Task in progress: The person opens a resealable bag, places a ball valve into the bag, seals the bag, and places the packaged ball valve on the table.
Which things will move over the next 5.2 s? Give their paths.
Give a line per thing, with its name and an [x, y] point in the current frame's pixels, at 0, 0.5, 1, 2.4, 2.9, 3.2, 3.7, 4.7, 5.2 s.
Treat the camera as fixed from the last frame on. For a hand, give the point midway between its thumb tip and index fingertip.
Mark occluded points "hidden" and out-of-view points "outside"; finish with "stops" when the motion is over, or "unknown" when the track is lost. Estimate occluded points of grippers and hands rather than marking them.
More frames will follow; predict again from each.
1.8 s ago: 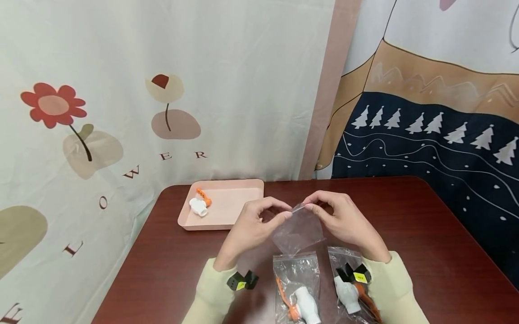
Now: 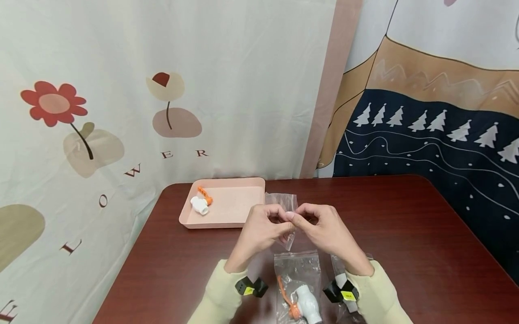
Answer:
clear resealable plastic bag: [283, 214] [285, 215] [293, 222] [291, 221] [293, 222] [291, 222] [292, 223] [298, 224] [297, 220]
left hand: [286, 226] [287, 224] [287, 224] [278, 227] [268, 224] [260, 221] [256, 228] [272, 223] [258, 207]
right hand: [282, 220] [285, 219] [287, 221] [295, 226] [303, 226] [306, 222] [306, 224] [300, 210] [300, 209]

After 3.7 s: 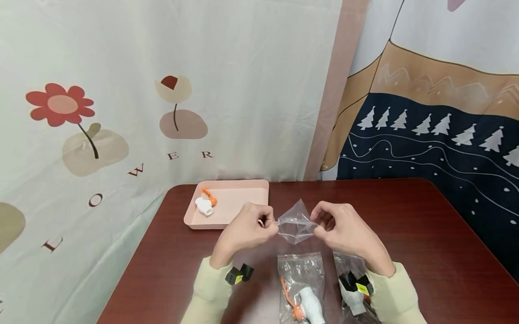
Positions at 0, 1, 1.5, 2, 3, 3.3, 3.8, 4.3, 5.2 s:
white ball valve with orange handle: [205, 203] [205, 203] [205, 203] [205, 203] hidden hidden [215, 200] [214, 198] [221, 191]
left hand: [260, 229] [276, 224] [262, 208] [228, 194] [204, 200] [205, 201] [208, 199] [207, 198] [214, 186]
right hand: [310, 226] [305, 212] [305, 211] [305, 211] [306, 213] stops

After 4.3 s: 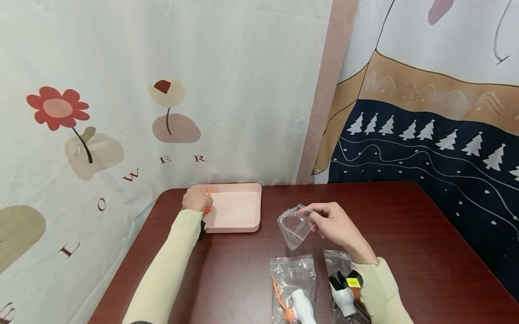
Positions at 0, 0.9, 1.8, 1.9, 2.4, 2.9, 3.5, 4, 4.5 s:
white ball valve with orange handle: [207, 202] [213, 195] [233, 190] [237, 190] [259, 193] [279, 204] [294, 216] [295, 219] [297, 221]
left hand: [199, 202] [206, 190] [229, 188] [233, 188] [256, 190] [275, 205] [291, 221] [290, 225] [291, 228]

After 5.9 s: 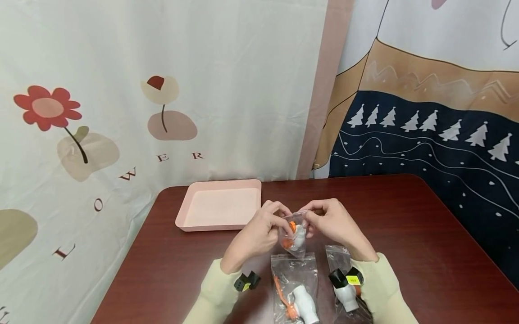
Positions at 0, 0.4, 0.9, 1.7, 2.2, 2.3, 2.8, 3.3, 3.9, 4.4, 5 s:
clear resealable plastic bag: [294, 234] [299, 230] [296, 233] [288, 231] [287, 227] [286, 226] [288, 226] [292, 227] [292, 225] [290, 226] [289, 232]
white ball valve with orange handle: [296, 236] [302, 234] [294, 242] [285, 242] [288, 236] [289, 235] [293, 235] [299, 234] [299, 232] [295, 232] [290, 242]
left hand: [274, 232] [279, 236] [282, 233] [274, 218] [267, 211] [267, 210] [265, 207] [265, 208] [266, 207] [267, 209] [279, 217]
right hand: [295, 217] [293, 213] [305, 207] [305, 220] [301, 219] [301, 218] [304, 214] [304, 213] [304, 211] [304, 212] [284, 219]

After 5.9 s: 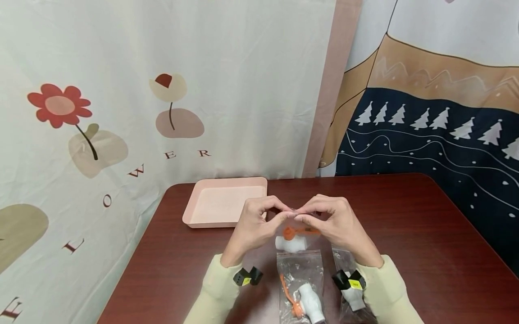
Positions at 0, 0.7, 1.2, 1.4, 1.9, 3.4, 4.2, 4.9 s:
left hand: [286, 216] [283, 215] [284, 216] [287, 218] [283, 216] [275, 209] [269, 205] [275, 206]
right hand: [290, 219] [288, 219] [292, 218] [292, 218] [292, 219] [298, 215] [304, 213] [314, 213]

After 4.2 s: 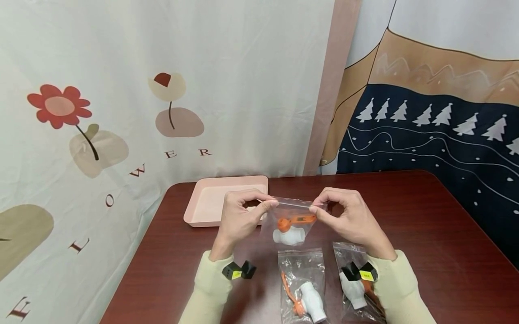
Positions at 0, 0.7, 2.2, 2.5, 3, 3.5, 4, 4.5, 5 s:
clear resealable plastic bag: [289, 221] [292, 222] [298, 235] [294, 229] [290, 222] [289, 222] [290, 221] [288, 218] [264, 248]
white ball valve with orange handle: [290, 231] [290, 230] [295, 245] [293, 237] [286, 231] [286, 230] [295, 233] [292, 231] [269, 262]
left hand: [269, 204] [275, 205] [288, 217] [280, 212] [268, 205] [275, 204] [268, 201] [272, 224] [251, 250]
right hand: [305, 212] [314, 211] [294, 222] [299, 220] [312, 216] [308, 211] [299, 208] [289, 199] [270, 225]

